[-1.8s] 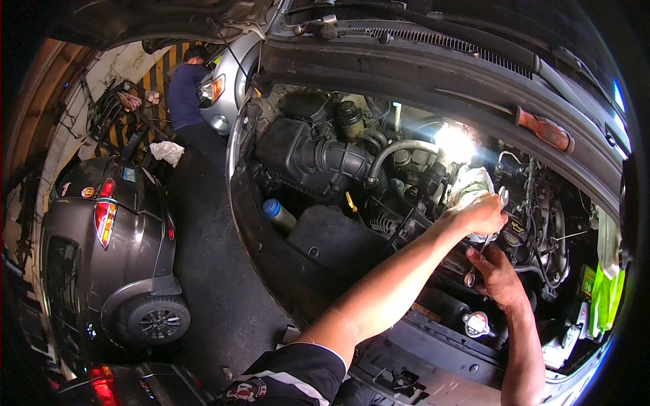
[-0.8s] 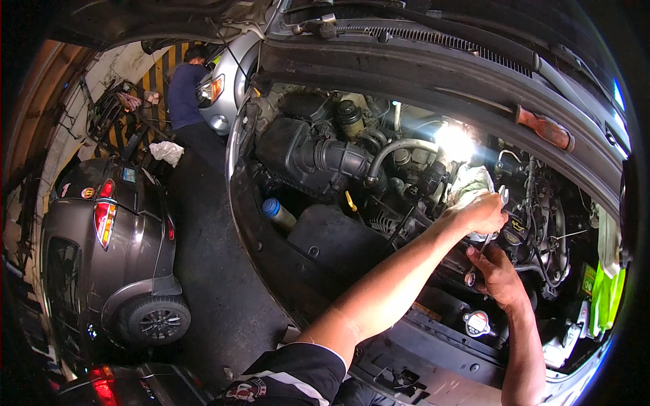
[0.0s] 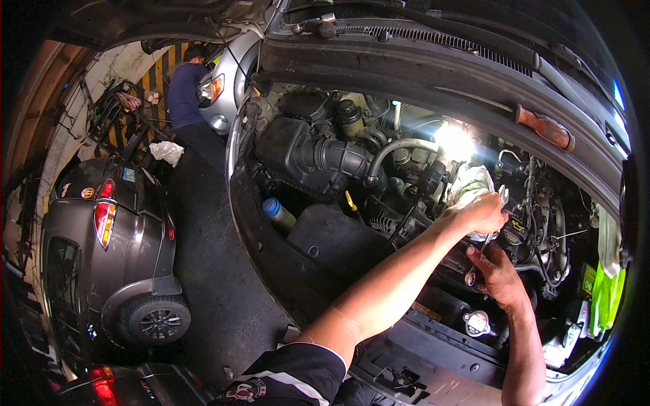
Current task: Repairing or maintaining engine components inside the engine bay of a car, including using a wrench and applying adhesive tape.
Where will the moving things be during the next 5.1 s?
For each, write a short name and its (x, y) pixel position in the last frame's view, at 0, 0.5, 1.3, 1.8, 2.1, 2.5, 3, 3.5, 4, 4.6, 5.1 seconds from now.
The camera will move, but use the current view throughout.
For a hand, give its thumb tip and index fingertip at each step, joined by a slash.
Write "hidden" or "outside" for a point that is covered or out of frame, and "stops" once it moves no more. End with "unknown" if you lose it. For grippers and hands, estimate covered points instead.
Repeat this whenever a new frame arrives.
silver combination wrench: (487, 239) (473, 242) (470, 235) (471, 236) (472, 237) (483, 215) (541, 194) (565, 214) hidden hidden hidden
left hand: (495, 224)/(488, 214) (497, 217)/(474, 215) (503, 204)/(472, 216) (501, 205)/(472, 216) (503, 206)/(474, 218) (507, 175)/(486, 197) (493, 161)/(485, 167) (476, 183)/(481, 181) (493, 203)/(484, 194) (485, 210)/(475, 205) (477, 210)/(467, 206)
right hand: (470, 246)/(474, 260) (464, 247)/(463, 265) (450, 254)/(447, 262) (453, 253)/(449, 264) (454, 254)/(450, 266) (473, 238)/(468, 246) (542, 219)/(535, 221) (565, 219)/(568, 220) (561, 207)/(564, 205) (560, 208)/(560, 202) (552, 203)/(556, 188)

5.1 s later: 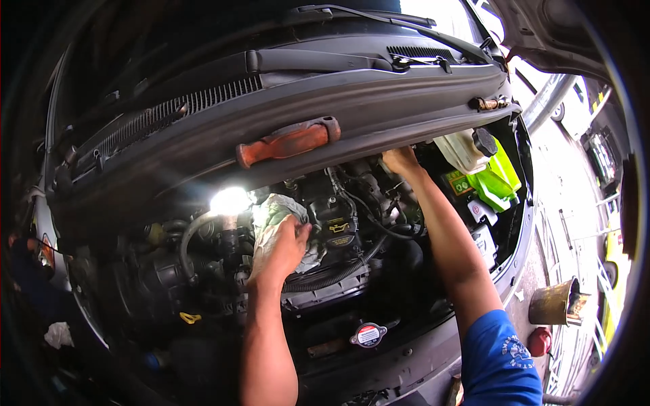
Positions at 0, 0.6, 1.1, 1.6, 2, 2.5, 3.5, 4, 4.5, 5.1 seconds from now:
left hand: (307, 226)/(296, 228) (316, 223)/(304, 223) (317, 222)/(306, 225) (317, 222)/(305, 226) (314, 222)/(305, 224) (315, 224)/(304, 225) (320, 225)/(309, 227) (325, 220)/(314, 220) (298, 230)/(287, 229) (313, 229)/(305, 226)
right hand: (382, 150)/(379, 134) (385, 146)/(385, 134) (378, 150)/(384, 129) (378, 149)/(382, 134) (377, 144)/(380, 129) (383, 147)/(382, 131) (385, 139)/(384, 126) (393, 93)/(396, 81) (359, 139)/(352, 122) (377, 139)/(388, 130)

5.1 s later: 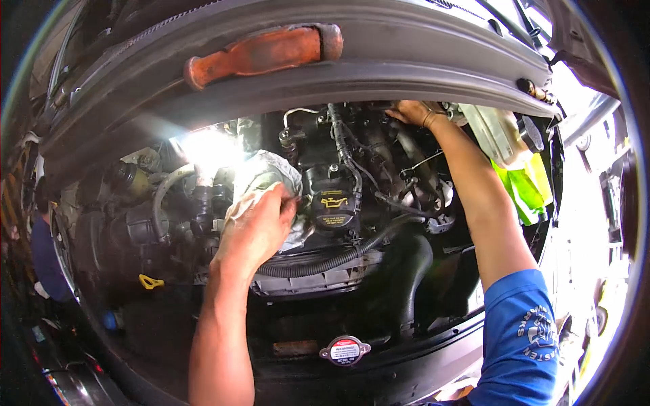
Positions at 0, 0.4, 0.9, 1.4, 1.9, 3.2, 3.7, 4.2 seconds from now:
right hand: (385, 116)/(399, 108) (378, 112)/(390, 107) (385, 111)/(394, 103) (384, 113)/(396, 107) (381, 113)/(398, 112) (383, 111)/(390, 100) (384, 105)/(388, 92) (381, 107)/(392, 99)

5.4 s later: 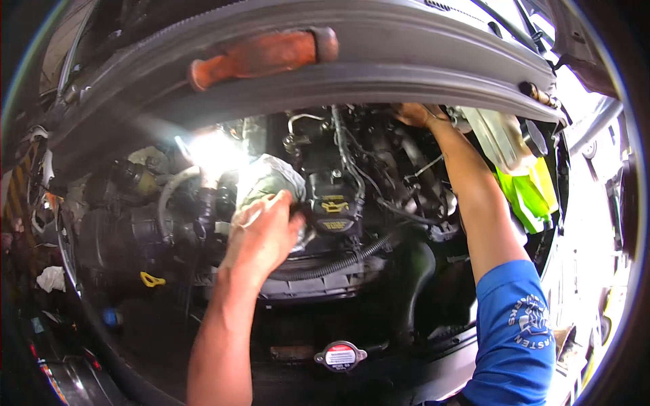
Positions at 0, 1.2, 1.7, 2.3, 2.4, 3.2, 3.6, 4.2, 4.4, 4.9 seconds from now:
left hand: (294, 216)/(285, 205) (290, 204)/(275, 209) (289, 207)/(277, 206) (287, 207)/(277, 206) (286, 206)/(275, 205) (282, 211)/(273, 208) (286, 209)/(275, 208) (282, 209)/(269, 210) (280, 208)/(268, 210) (283, 205)/(273, 207)
right hand: (389, 111)/(392, 104) (392, 132)/(394, 124) (371, 128)/(375, 111) (369, 129)/(377, 116) (368, 127)/(377, 116) (364, 129)/(383, 126) (369, 126)/(388, 119) (372, 130)/(375, 108) (372, 133)/(383, 123) (384, 131)/(384, 125)

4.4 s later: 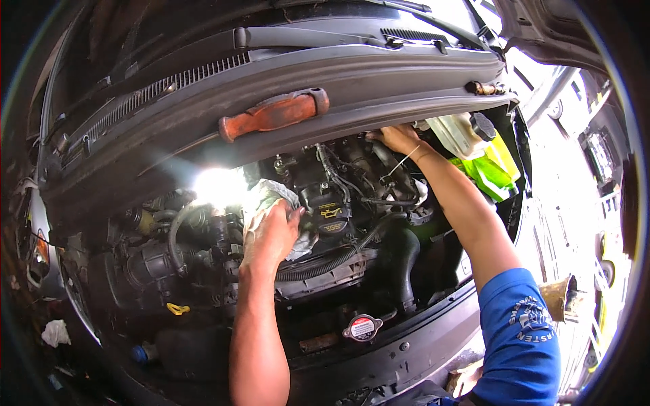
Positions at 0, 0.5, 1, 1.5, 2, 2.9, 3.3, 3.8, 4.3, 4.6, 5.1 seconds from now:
left hand: (299, 212)/(287, 214) (302, 209)/(292, 211) (305, 208)/(296, 210) (304, 209)/(294, 210) (306, 209)/(295, 211) (306, 211)/(293, 212) (317, 205)/(305, 207) (307, 209)/(294, 212) stops
right hand: (367, 133)/(376, 123) (379, 131)/(378, 126) (380, 129)/(376, 120) (378, 130)/(377, 126) (381, 129)/(381, 115) (367, 121)/(366, 112) (396, 110)/(390, 103) (391, 131)/(378, 119) (396, 128)/(380, 114) (383, 131)/(370, 119) (383, 119)/(379, 107)

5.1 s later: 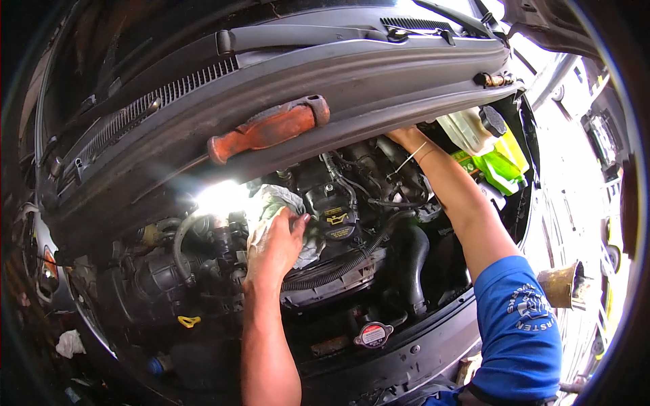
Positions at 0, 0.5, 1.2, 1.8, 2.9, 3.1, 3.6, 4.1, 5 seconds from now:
silver combination wrench: hidden hidden (441, 137) hidden (214, 133) (324, 224) (293, 157) hidden hidden
left hand: (303, 217)/(291, 220) (300, 220)/(289, 225) (306, 208)/(293, 209) (311, 208)/(296, 209) (308, 209)/(293, 211) (318, 208)/(301, 209) (316, 212)/(300, 215) (321, 208)/(308, 212) (314, 207)/(298, 208)
right hand: (372, 114)/(368, 102) (389, 133)/(388, 126) (489, 173)/(480, 166) (113, 137)/(116, 119) (264, 159)/(261, 142) (326, 226)/(328, 213) (302, 143)/(284, 137) (336, 125)/(329, 120) (209, 94)/(176, 78)

